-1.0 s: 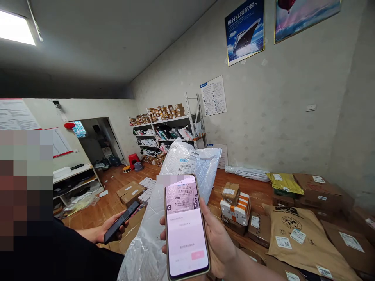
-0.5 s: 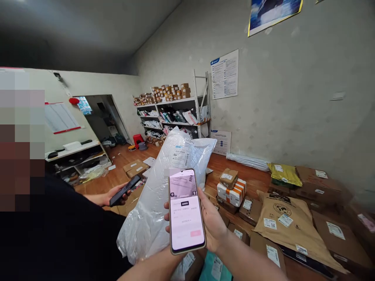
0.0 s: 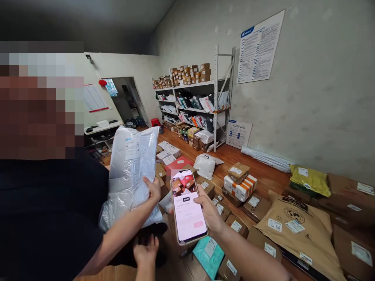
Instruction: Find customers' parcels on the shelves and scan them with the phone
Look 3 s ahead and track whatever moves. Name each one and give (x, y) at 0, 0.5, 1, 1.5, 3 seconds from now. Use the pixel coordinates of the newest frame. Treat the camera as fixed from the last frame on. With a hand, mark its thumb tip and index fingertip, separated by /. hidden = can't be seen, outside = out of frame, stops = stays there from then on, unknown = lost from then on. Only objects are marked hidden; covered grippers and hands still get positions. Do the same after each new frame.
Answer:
smartphone: (188, 206) (220, 211) (233, 210) (137, 237) outside
large white plastic parcel: (131, 173) (131, 173) (131, 173) (74, 248) outside
left hand: (154, 223)/(160, 218) (208, 200)/(210, 194) (223, 206)/(225, 198) (103, 274)/(105, 268) outside
right hand: (193, 199)/(188, 186) (226, 199)/(220, 194) (234, 199)/(228, 197) (147, 218)/(130, 229) outside

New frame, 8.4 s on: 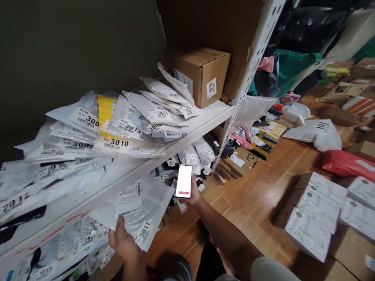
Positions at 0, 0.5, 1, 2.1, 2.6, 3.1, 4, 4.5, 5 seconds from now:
smartphone: (184, 181) outside hidden hidden hidden hidden hidden hidden hidden
flat white mailer labeled 3011: (134, 207) outside hidden hidden hidden hidden hidden hidden hidden
right hand: (196, 174)/(180, 176) outside/(329, 266) unknown

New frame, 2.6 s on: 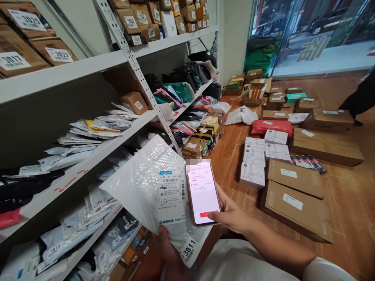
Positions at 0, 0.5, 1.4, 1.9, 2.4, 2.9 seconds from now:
smartphone: (203, 193) (205, 191) (269, 175) (343, 162) (366, 153) outside
flat white mailer labeled 3011: (161, 195) (168, 193) (244, 164) (298, 145) (318, 137) (351, 157)
left hand: (158, 224)/(150, 216) (170, 206)/(166, 203) (242, 169)/(237, 179) (301, 153)/(299, 163) (327, 146)/(325, 156) (349, 162)/(344, 172)
right hand: (208, 217)/(205, 178) (212, 217)/(205, 178) (274, 177)/(269, 165) (340, 146)/(326, 152) outside/(352, 143) outside/(365, 149)

